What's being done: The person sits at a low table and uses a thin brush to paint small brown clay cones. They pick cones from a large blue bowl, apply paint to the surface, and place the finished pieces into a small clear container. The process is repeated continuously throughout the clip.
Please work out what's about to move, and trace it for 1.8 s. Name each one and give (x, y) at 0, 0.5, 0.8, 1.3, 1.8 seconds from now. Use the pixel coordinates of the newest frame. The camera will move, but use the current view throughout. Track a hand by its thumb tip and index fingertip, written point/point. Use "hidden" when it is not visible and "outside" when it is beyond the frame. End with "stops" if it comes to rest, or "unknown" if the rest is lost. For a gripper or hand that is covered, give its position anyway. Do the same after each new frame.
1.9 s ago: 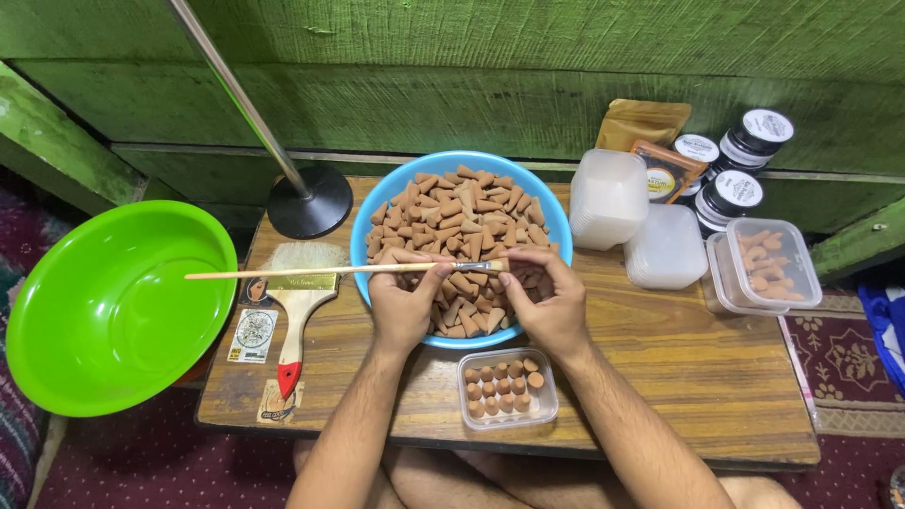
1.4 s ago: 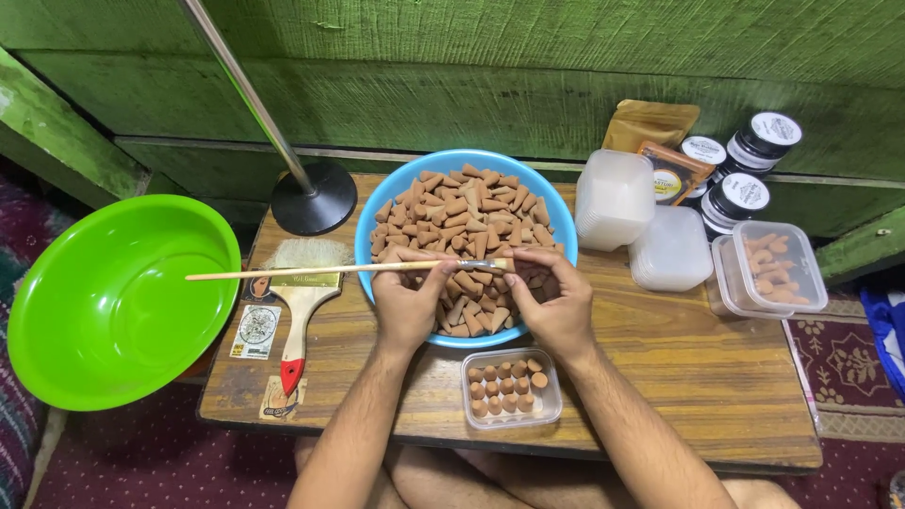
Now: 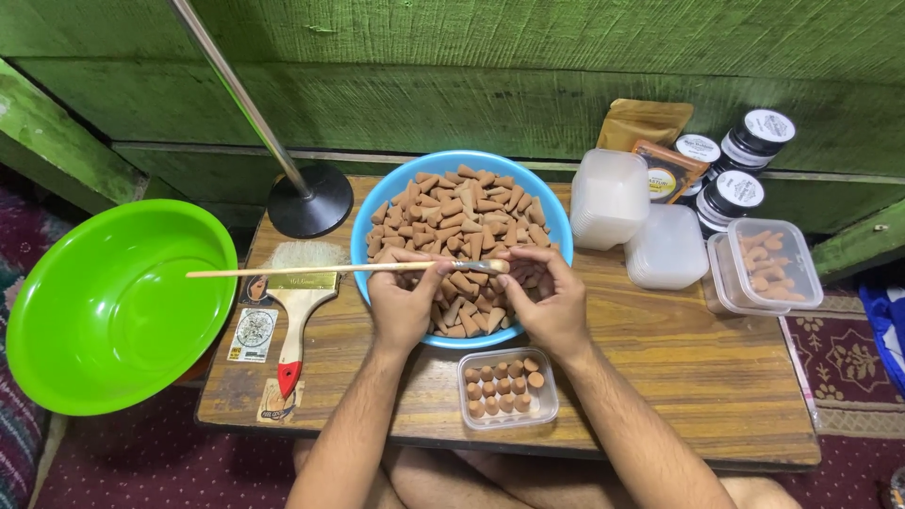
right hand: (497, 274)/(507, 250) (501, 274)/(509, 248) (500, 276)/(511, 240) (500, 278)/(524, 237) (504, 275)/(528, 238)

